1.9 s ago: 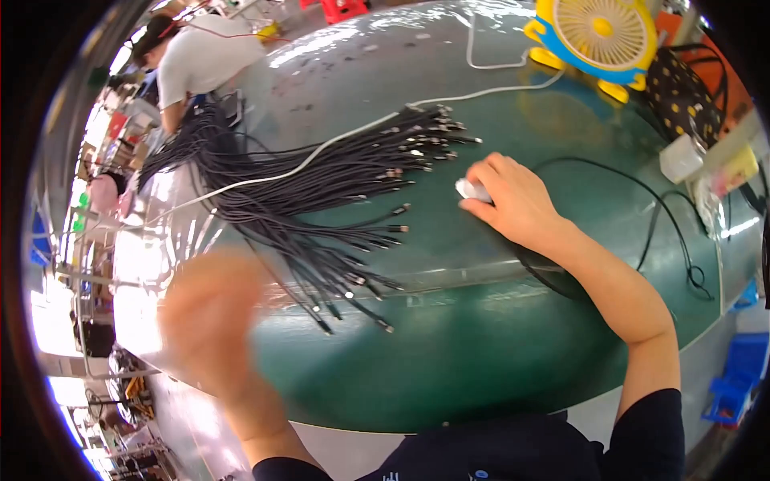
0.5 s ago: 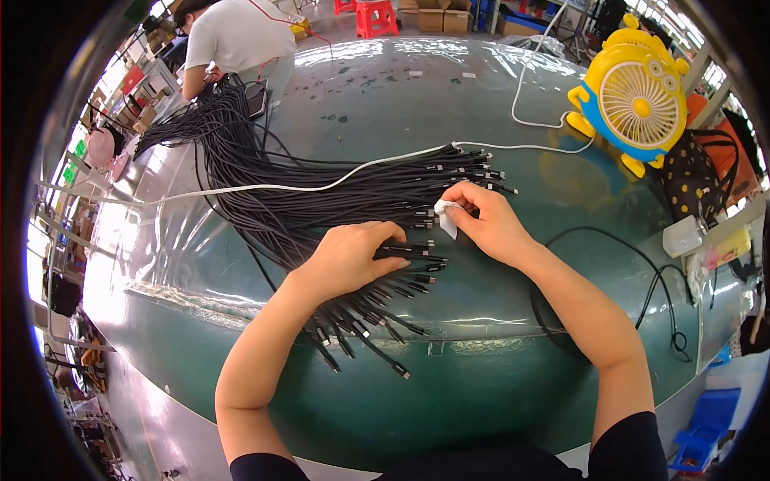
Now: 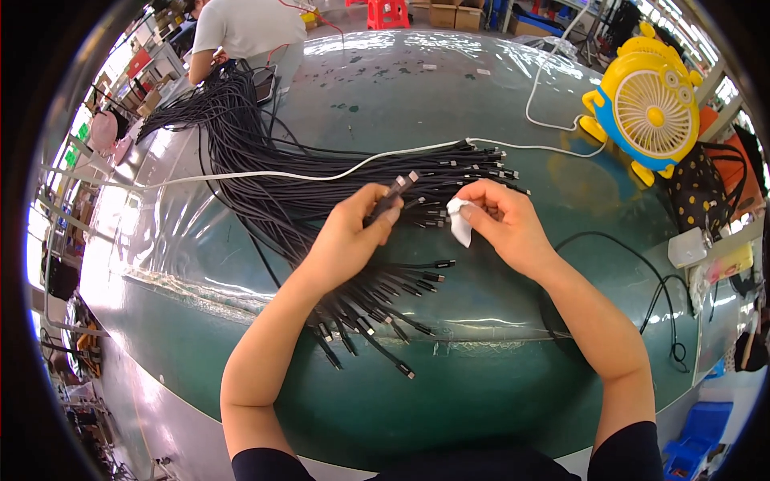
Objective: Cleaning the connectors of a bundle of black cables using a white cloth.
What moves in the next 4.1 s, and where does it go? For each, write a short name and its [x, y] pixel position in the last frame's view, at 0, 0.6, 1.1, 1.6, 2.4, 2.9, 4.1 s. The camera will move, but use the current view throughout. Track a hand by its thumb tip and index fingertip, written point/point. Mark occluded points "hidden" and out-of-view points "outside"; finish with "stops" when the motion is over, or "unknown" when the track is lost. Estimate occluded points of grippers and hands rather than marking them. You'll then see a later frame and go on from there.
white cloth: [460, 221] [413, 221] [415, 224] [426, 223] [455, 243] [459, 245] [433, 233]
bunch of black cables: [386, 202] [372, 195] [371, 191] [384, 201] [385, 191] [401, 244] [392, 190]
left hand: [398, 215]/[399, 207] [391, 206]/[395, 220] [392, 202]/[396, 223] [402, 218]/[397, 216] [393, 210]/[388, 214] [398, 262]/[398, 247] [398, 202]/[392, 215]
right hand: [463, 211]/[457, 205] [405, 207]/[407, 209] [413, 203]/[412, 210] [424, 205]/[418, 203] [451, 242]/[444, 236] [457, 238]/[451, 233] [433, 212]/[425, 216]

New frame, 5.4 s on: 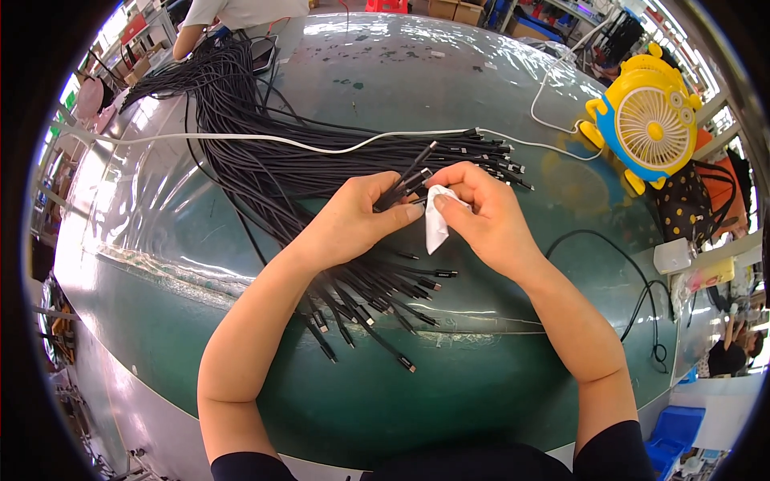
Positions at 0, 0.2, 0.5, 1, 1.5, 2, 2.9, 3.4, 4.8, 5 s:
white cloth: [437, 218] [435, 221] [454, 222] [405, 214] [403, 210] [405, 210] [440, 214] [453, 212] [453, 212] [455, 223]
bunch of black cables: [399, 190] [401, 191] [383, 158] [377, 163] [390, 173] [391, 178] [417, 188] [408, 194] [419, 196] [408, 195]
left hand: [416, 209]/[404, 210] [420, 213]/[408, 212] [404, 170]/[403, 197] [383, 166]/[390, 182] [386, 185]/[383, 211] [395, 203]/[381, 208] [415, 199]/[404, 217] [420, 210]/[409, 220] [418, 206]/[419, 221] [422, 207]/[413, 207]
right hand: [440, 200]/[434, 189] [435, 203]/[434, 202] [449, 219]/[446, 213] [404, 208]/[399, 191] [401, 194]/[399, 192] [404, 194]/[402, 191] [440, 199]/[436, 195] [447, 208]/[441, 200] [438, 212]/[443, 210] [452, 215]/[453, 212]

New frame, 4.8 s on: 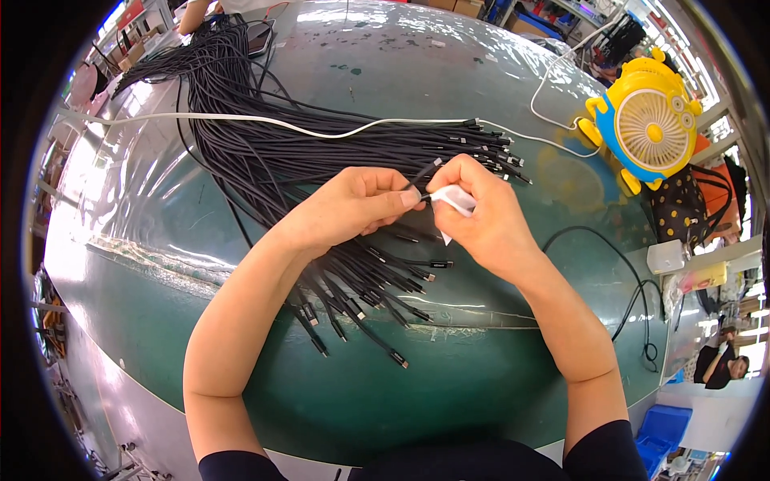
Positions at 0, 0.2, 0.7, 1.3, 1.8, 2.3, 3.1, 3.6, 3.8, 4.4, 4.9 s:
white cloth: [451, 202] [452, 214] [429, 211] [436, 205] [433, 210] [439, 218] [456, 193] [438, 213] [463, 207] [449, 217] [467, 216]
bunch of black cables: [416, 185] [405, 183] [403, 187] [402, 184] [406, 185] [402, 180] [399, 197] [410, 211] [423, 203] [421, 218] [422, 222]
left hand: [415, 195]/[415, 211] [420, 196]/[410, 196] [418, 203]/[406, 202] [415, 198]/[411, 200] [422, 198]/[415, 201] [411, 189]/[407, 194] [406, 175]/[405, 212] [419, 199]/[414, 227] [426, 209]/[412, 219] [429, 219]/[423, 225] [416, 221]/[426, 223]
right hand: [435, 202]/[440, 200] [450, 206]/[451, 202] [435, 202]/[428, 195] [439, 187]/[437, 189] [440, 196]/[436, 193] [445, 213]/[437, 186] [463, 175]/[451, 170] [440, 202]/[434, 203] [465, 199]/[454, 191] [448, 209]/[443, 208] [470, 212]/[464, 199]

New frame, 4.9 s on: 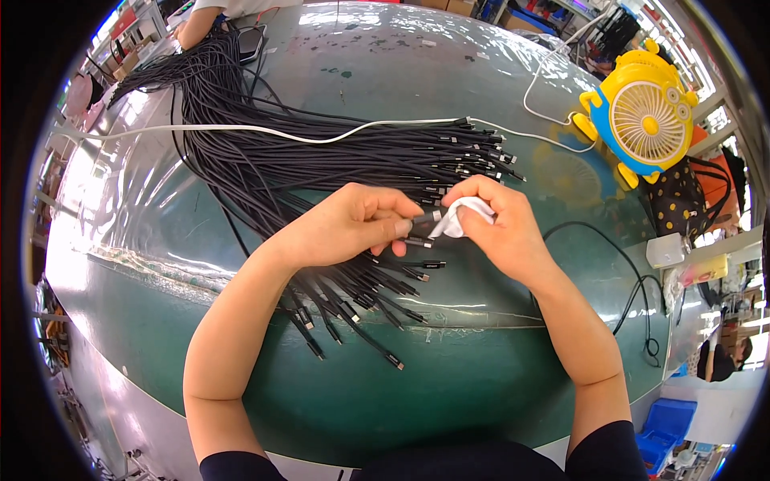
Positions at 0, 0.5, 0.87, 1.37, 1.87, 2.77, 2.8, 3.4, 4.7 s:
white cloth: [458, 216] [484, 220] [468, 215] [480, 206] [473, 208] [573, 135] [573, 134] [520, 135] [443, 185]
bunch of black cables: hidden [413, 195] [409, 197] [411, 206] [401, 217] [392, 178] [392, 178] [383, 165] [398, 171]
left hand: [407, 223]/[418, 225] [387, 207]/[399, 181] [379, 203]/[386, 188] [404, 215]/[402, 196] [390, 230]/[395, 211] [403, 185]/[390, 189] [401, 186]/[388, 191] [404, 169]/[399, 184] [418, 183]/[403, 194]
right hand: [462, 212]/[455, 199] [489, 210]/[483, 210] [471, 209]/[465, 205] [481, 207]/[477, 198] [472, 211]/[470, 203] [576, 128]/[579, 128] [576, 127]/[578, 127] [524, 132]/[518, 127] [440, 181]/[433, 175]

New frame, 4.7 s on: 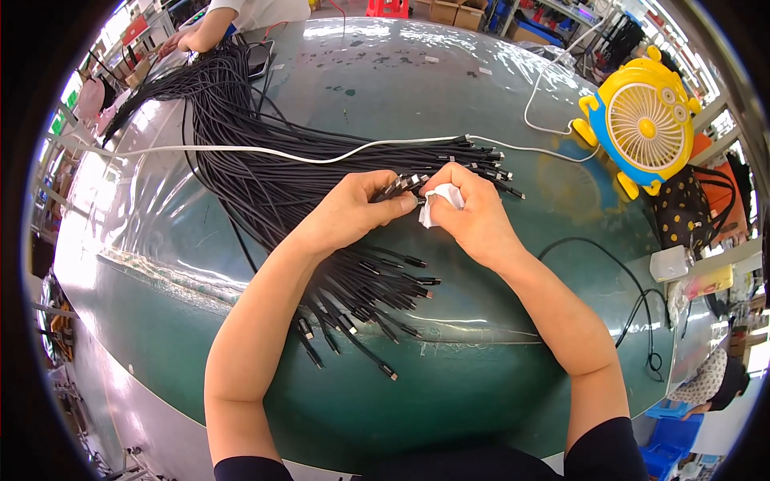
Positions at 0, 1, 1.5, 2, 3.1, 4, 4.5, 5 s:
left hand: [414, 201]/[400, 212] [412, 199]/[412, 216] [420, 208]/[413, 207] [409, 191]/[405, 204] [407, 195]/[407, 203] [416, 202]/[408, 209] [408, 194]/[405, 199] [392, 195]/[387, 202]

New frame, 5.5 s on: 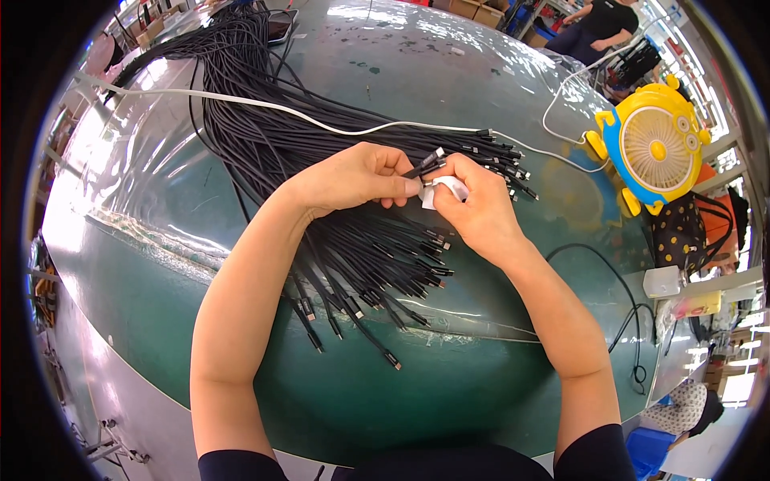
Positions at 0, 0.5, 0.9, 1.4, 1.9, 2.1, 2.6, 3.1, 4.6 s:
white cloth: [443, 190] [437, 189] [457, 194] [448, 186] [451, 191] [452, 195] [456, 183] [462, 195] [595, 223]
bunch of black cables: [420, 170] [421, 169] [422, 157] [424, 164] [431, 176] [426, 166] [424, 199] [432, 201] [400, 188]
left hand: [420, 187]/[408, 193] [421, 191]/[410, 191] [423, 172]/[422, 190] [430, 174]/[412, 197] [433, 192]/[421, 194] [432, 179]/[418, 196] [437, 181]/[433, 214] [437, 193]/[426, 205] [387, 194]/[394, 184]
right hand: [437, 188]/[436, 184] [435, 186]/[436, 187] [457, 195]/[449, 182] [445, 182]/[442, 174] [447, 187]/[444, 183] [447, 196]/[445, 187] [452, 178]/[442, 174] [463, 184]/[454, 173] [601, 218]/[593, 213]

